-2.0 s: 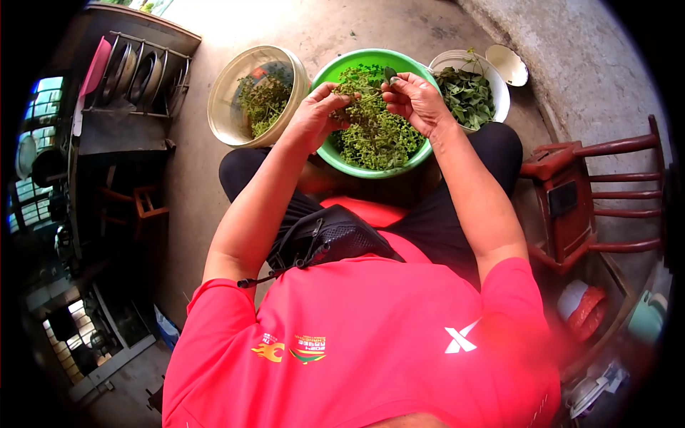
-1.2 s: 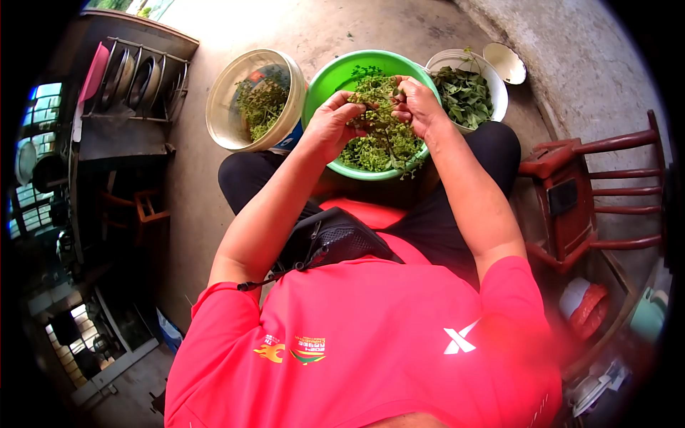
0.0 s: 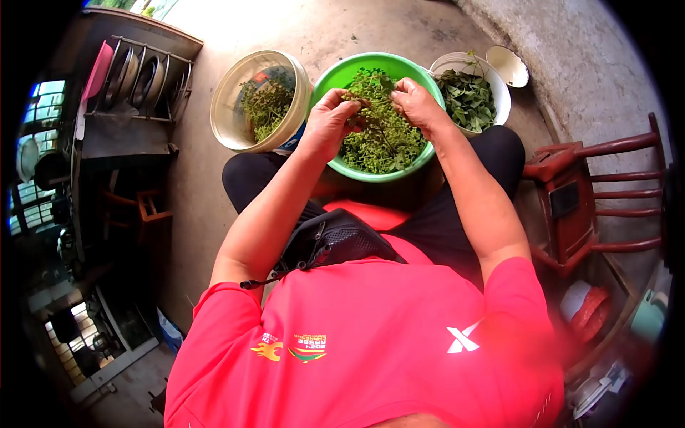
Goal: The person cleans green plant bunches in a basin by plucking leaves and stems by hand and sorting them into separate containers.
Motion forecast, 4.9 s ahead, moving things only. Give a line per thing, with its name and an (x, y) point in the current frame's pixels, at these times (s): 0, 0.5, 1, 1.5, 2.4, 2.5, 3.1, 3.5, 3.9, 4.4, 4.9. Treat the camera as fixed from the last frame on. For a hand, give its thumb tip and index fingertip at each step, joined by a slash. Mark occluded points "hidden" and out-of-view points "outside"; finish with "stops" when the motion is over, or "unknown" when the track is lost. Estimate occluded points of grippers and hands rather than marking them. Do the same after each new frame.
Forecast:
green plant bunch with buds: (369, 104) (327, 91) (329, 88) (297, 86) (266, 107) stops
green plant bunch with buds: hidden hidden hidden hidden hidden hidden (380, 131) (382, 125) (370, 107) (357, 101) (352, 109)
plucked green leaves: (452, 72) (481, 58) hidden hidden hidden hidden hidden hidden hidden hidden hidden
left hand: (354, 102)/(353, 95) (304, 87)/(304, 80) (305, 83)/(305, 77) (283, 85)/(282, 77) (307, 112)/(306, 107) (335, 117)/(335, 110) (401, 114)/(401, 86) (393, 121)/(395, 99) (359, 108)/(359, 96) (341, 116)/(335, 99) (337, 124)/(331, 106)
right hand: (391, 89)/(390, 93) (482, 69)/(480, 69) (376, 114)/(369, 101) (394, 92)/(399, 97) (454, 73)/(454, 68) (440, 78)/(436, 75) (447, 78)/(441, 78) (453, 75)/(446, 73) (448, 75)/(442, 75) (400, 93)/(405, 104) (408, 111)/(403, 111)

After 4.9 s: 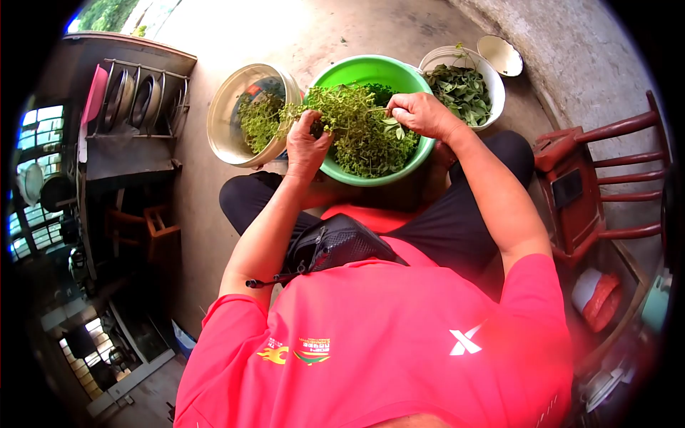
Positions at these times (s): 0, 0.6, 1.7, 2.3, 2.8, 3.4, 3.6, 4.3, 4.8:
green plant bunch with buds: (340, 116) (329, 108) (342, 102) (290, 74) (249, 80) (262, 110) (262, 110) (262, 110) hidden
small green plant bunch with buds: hidden hidden hidden hidden hidden (334, 105) (334, 105) (338, 113) (282, 88)
leafy stem: (394, 124) (461, 78) hidden hidden hidden hidden hidden hidden hidden
left hand: (327, 132)/(319, 115) (310, 123)/(302, 110) (325, 119)/(317, 103) (265, 88)/(271, 85) (218, 96)/(229, 90) (254, 104)/(252, 97) (336, 120)/(348, 91) (332, 122)/(333, 108) (276, 95)/(272, 77)
right hand: (396, 113)/(391, 113) (465, 65)/(463, 60) (376, 92)/(375, 93) (404, 83)/(395, 81) (407, 84)/(397, 84) (403, 84)/(394, 84) (397, 84)/(389, 85) (399, 82)/(389, 82) (403, 83)/(394, 84)

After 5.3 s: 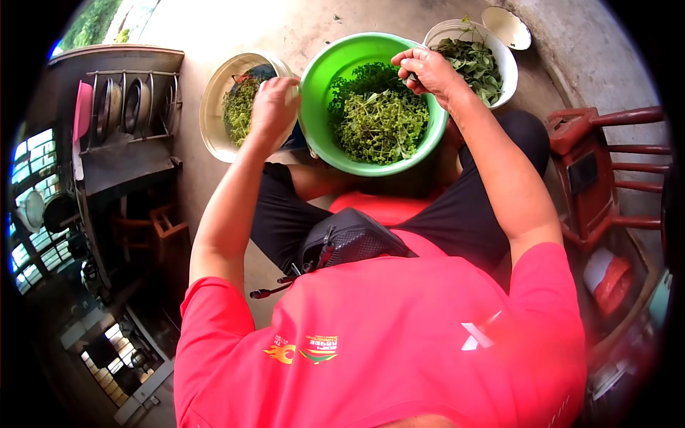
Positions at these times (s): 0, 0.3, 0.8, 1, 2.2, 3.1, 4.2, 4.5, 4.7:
green plant bunch with buds: (372, 116) (377, 113) (372, 114) (367, 121) (376, 124) (394, 110) (360, 118) (352, 118) (351, 109)
plucked green leaves: (411, 78) (408, 89) hidden hidden (388, 72) hidden hidden hidden hidden
left hand: (299, 96)/(296, 82) (373, 106)/(364, 101) (364, 111)/(360, 107) (356, 114)/(353, 111) (363, 111)/(357, 108) (411, 149)/(420, 125) (350, 125)/(353, 121) (342, 125)/(344, 122) (342, 123)/(345, 120)
right hand: (405, 64)/(394, 64) (398, 73)/(392, 75) (383, 90)/(374, 84) (377, 106)/(374, 100) (393, 71)/(393, 78) (432, 60)/(429, 60) (387, 110)/(372, 97) (384, 104)/(386, 104) (389, 105)/(393, 106)

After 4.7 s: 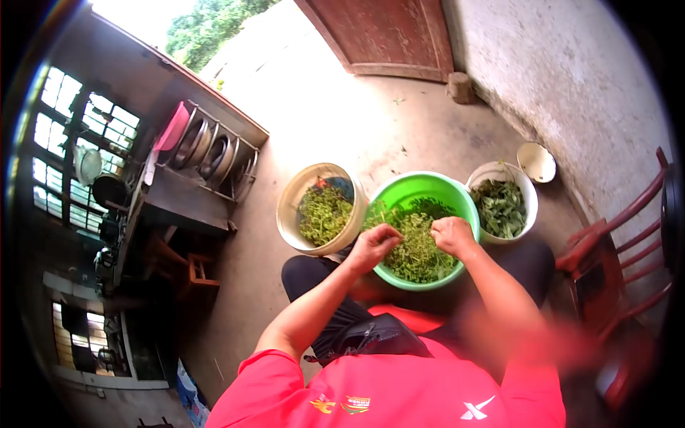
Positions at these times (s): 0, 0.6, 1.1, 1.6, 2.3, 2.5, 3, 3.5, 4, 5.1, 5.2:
green plant bunch with buds: (405, 231) (375, 200) (326, 213) stops
large green plant bunch with buds: hidden hidden hidden (423, 250) (424, 242) (424, 241) (422, 226) (427, 228) (431, 232) (425, 231) (424, 228)
small green leaf sprig: hidden hidden hidden hidden hidden hidden hidden hidden hidden (424, 212) (459, 185)
left hand: (397, 240)/(400, 239) (359, 201)/(362, 199) (315, 219)/(309, 207) (388, 239)/(390, 227) (409, 233)/(400, 231) (408, 231)/(401, 228) (421, 242)/(419, 235) (426, 239)/(425, 231) (425, 236)/(425, 229) (416, 230)/(419, 225) (410, 228)/(416, 226)
right hand: (433, 233)/(436, 234) (461, 198)/(457, 205) (462, 199)/(458, 204) (450, 209)/(443, 211) (440, 223)/(434, 225) (441, 221)/(434, 223) (428, 227)/(420, 221) (434, 223)/(427, 224) (447, 206)/(441, 205) (431, 219)/(431, 218) (459, 195)/(461, 192)

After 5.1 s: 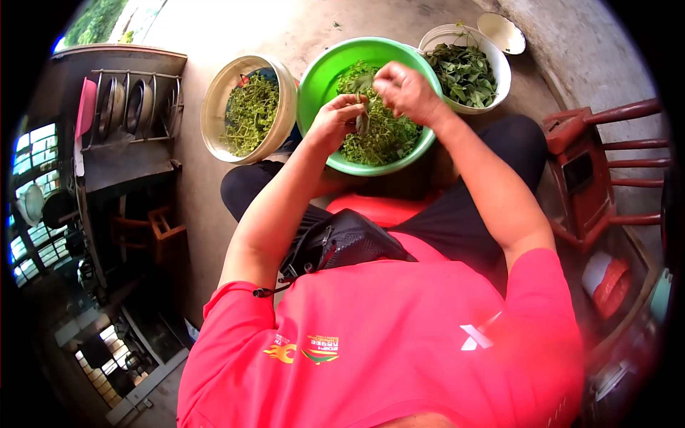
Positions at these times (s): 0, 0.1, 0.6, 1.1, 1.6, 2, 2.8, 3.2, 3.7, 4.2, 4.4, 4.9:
large green plant bunch with buds: (372, 105) (371, 101) (368, 93) (356, 101) (358, 109) (359, 109) (362, 104) (372, 96) (371, 94) (345, 104) stops
small green leaf sprig: (366, 81) (408, 45) hidden hidden hidden hidden hidden hidden hidden hidden hidden hidden
pale green leaf sprig: (361, 122) (361, 122) (378, 125) (396, 127) hidden hidden (406, 140) (399, 146) (407, 139) (434, 98) (427, 134) hidden
left hand: (361, 106)/(364, 99) (353, 105)/(360, 101) (358, 98)/(372, 99) (339, 100)/(344, 110) (322, 97)/(329, 108) (318, 100)/(323, 108) (354, 107)/(353, 115) (375, 134)/(368, 121) (369, 122)/(366, 117) (315, 86)/(311, 93) (305, 85)/(316, 87) (306, 92)/(319, 87)
right hand: (377, 88)/(377, 87) (410, 56)/(412, 54) (372, 113)/(381, 104) (385, 106)/(392, 105) (398, 116)/(403, 104) (388, 108)/(393, 107) (381, 128)/(386, 129) (378, 128)/(381, 130) (388, 115)/(393, 122) (419, 61)/(412, 60) (384, 94)/(380, 94) (377, 102)/(385, 87)

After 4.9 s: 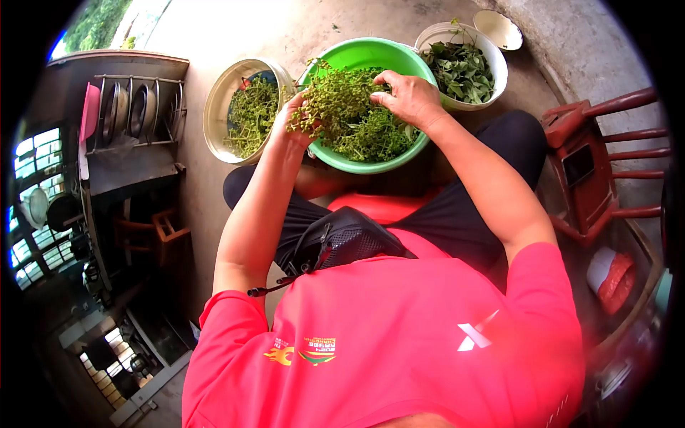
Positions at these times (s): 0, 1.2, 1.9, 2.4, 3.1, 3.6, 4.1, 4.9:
large green plant bunch with buds: (338, 101) (333, 102) (252, 92) (239, 116) stops
leafy green plant bunch: hidden hidden hidden (367, 127) (364, 127) (366, 100) (362, 95) (368, 112)
pale green leaf sprig: hidden (432, 123) (420, 122) (420, 118) (416, 120) (403, 142) hidden hidden
left hand: (304, 92)/(317, 87) (294, 97)/(306, 93) (214, 107)/(224, 96) (234, 132)/(224, 130) (337, 127)/(340, 119) (360, 119)/(359, 102) (374, 121)/(361, 100) (357, 123)/(356, 114)
right hand: (374, 100)/(382, 85) (401, 99)/(394, 86) (393, 88)/(393, 86) (395, 86)/(394, 84) (392, 88)/(392, 88) (369, 121)/(367, 113) (368, 104)/(361, 98) (364, 108)/(370, 102)

